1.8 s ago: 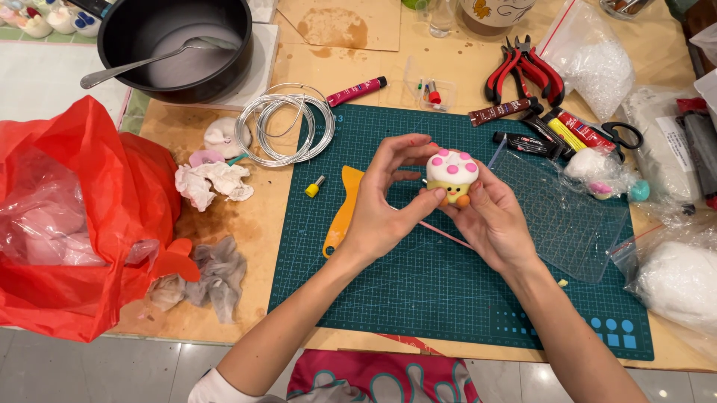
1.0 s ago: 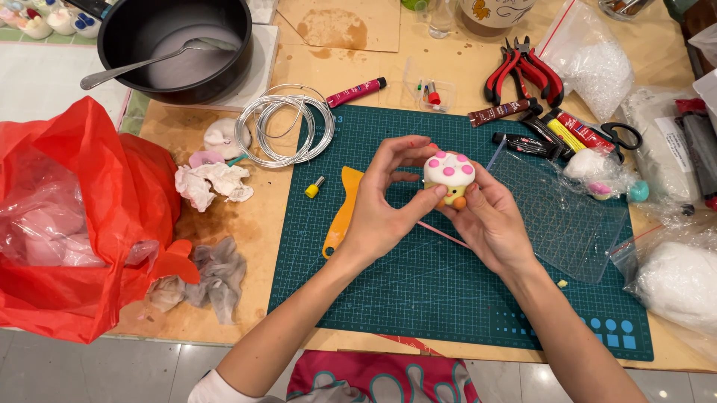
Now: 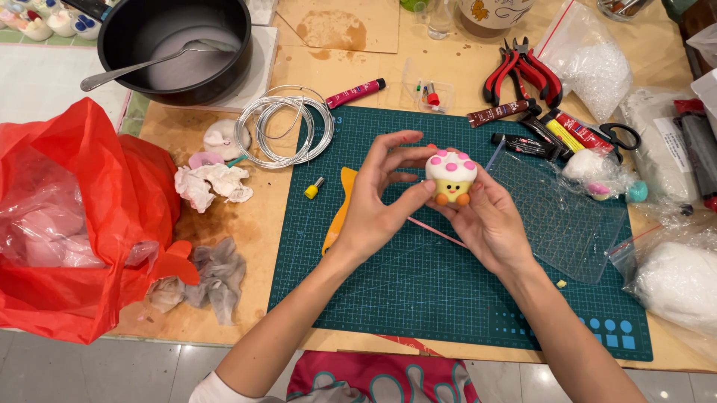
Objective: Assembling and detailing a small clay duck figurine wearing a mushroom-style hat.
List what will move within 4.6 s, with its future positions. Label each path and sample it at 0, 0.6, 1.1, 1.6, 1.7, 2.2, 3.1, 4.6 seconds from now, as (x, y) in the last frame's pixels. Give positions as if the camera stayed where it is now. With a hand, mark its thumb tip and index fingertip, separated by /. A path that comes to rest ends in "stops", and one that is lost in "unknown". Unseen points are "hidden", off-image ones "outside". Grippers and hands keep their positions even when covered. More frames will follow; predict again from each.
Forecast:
left hand: (435, 189)/(419, 136) (417, 170)/(415, 144) (441, 195)/(431, 179) (440, 205)/(450, 182) (440, 206)/(451, 183) (440, 208)/(450, 186) (441, 203)/(427, 139) (448, 209)/(427, 139)
right hand: (479, 181)/(450, 153) (480, 182)/(447, 154) (475, 179)/(449, 158) (475, 181)/(447, 160) (475, 182)/(447, 160) (473, 179)/(446, 157) (476, 183)/(451, 157) (465, 193)/(456, 147)

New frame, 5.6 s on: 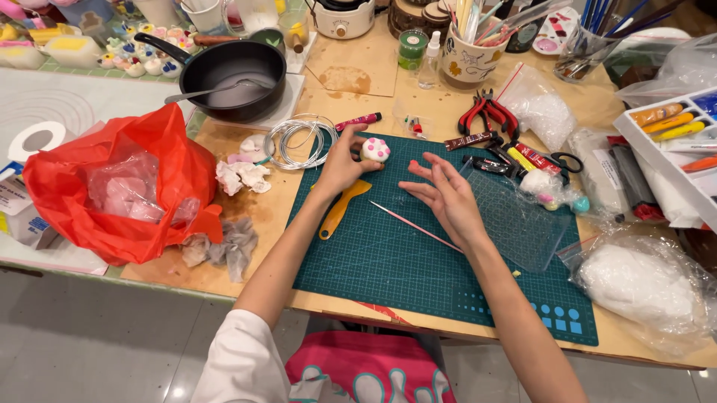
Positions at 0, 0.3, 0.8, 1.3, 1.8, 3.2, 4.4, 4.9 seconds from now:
yellow clay duck figurine with pink-spotted white hat: (375, 152) (369, 152) (371, 151) (373, 151) (440, 147) (469, 149) (444, 156) (444, 156)
thin pink paintbrush: (419, 228) (419, 228) (419, 228) (419, 228) (419, 228) (366, 110) (369, 140) (370, 139)
left hand: (380, 167)/(365, 125) (365, 167)/(361, 122) (366, 166)/(349, 141) (387, 155)/(348, 114) (454, 166)/(436, 88) (394, 104)/(397, 109) (386, 125)/(392, 135) (387, 125)/(394, 136)
right hand: (439, 166)/(424, 153) (440, 162)/(423, 153) (431, 167)/(418, 162) (431, 168)/(417, 164) (466, 155)/(432, 148) (499, 150)/(448, 148) (473, 151)/(422, 153) (472, 151)/(422, 153)

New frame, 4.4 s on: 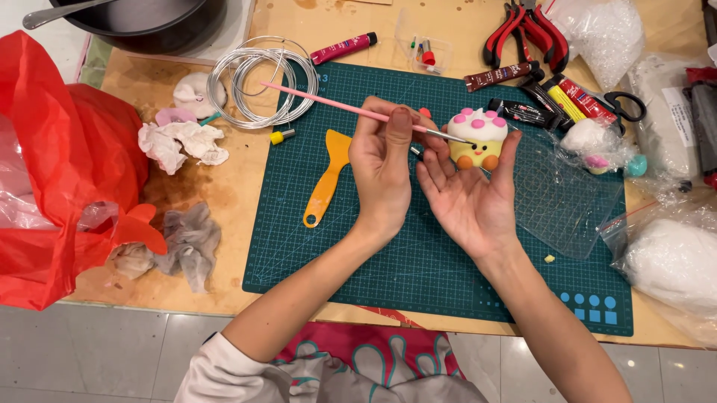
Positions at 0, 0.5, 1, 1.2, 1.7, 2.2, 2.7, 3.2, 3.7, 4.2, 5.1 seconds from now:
thin pink paintbrush: (367, 113) (369, 112) (371, 113) (371, 114) (372, 113) (372, 114) (371, 112) (372, 113) (353, 116) (359, 114) (363, 68)
left hand: (402, 112)/(408, 122) (402, 110)/(410, 122) (402, 111)/(410, 123) (400, 111)/(410, 122) (404, 112)/(412, 122) (404, 112)/(412, 122) (405, 112)/(414, 122) (405, 113)/(414, 123) (405, 122)/(409, 129) (418, 124)/(419, 128) (369, 76)/(360, 96)

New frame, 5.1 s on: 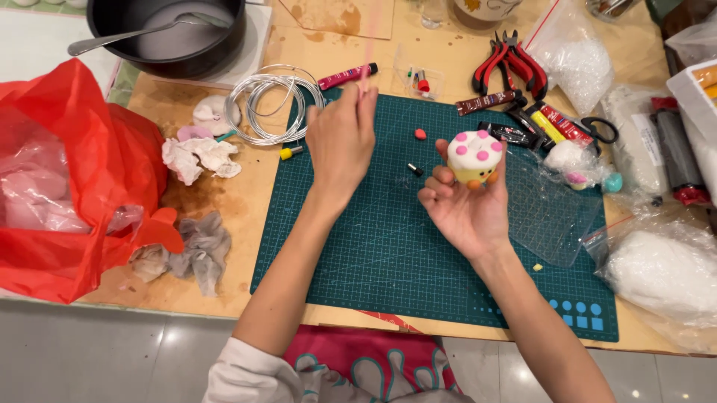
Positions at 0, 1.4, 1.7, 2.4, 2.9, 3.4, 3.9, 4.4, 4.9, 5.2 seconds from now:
yellow clay duck figurine with pink-spotted white hat: (474, 158) (453, 146) (432, 140) (418, 131) (372, 120) (340, 156) stops
thin pink paintbrush: (365, 85) (353, 124) stops
left hand: (371, 91)/(362, 109) (451, 190)/(430, 81) (431, 173)/(409, 72) (400, 121)/(396, 83) (336, 74)/(345, 75) (317, 102)/(309, 95) (277, 130)/(278, 119) (176, 157)/(176, 144) (314, 191)/(329, 180) (311, 182)/(318, 168)
right hand: (505, 146)/(441, 144) (489, 145)/(439, 137) (471, 147)/(421, 151) (420, 161)/(417, 122) (371, 151)/(370, 111) (329, 187)/(344, 152) (352, 197)/(363, 149) (395, 201)/(389, 196) (392, 209)/(385, 202) (389, 208)/(383, 201)

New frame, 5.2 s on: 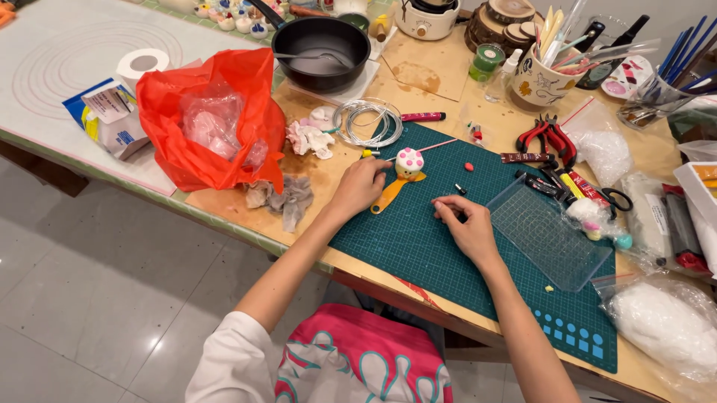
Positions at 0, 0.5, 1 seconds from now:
left hand: (382, 173)/(389, 165) (322, 137)/(323, 120) (414, 174)/(405, 118)

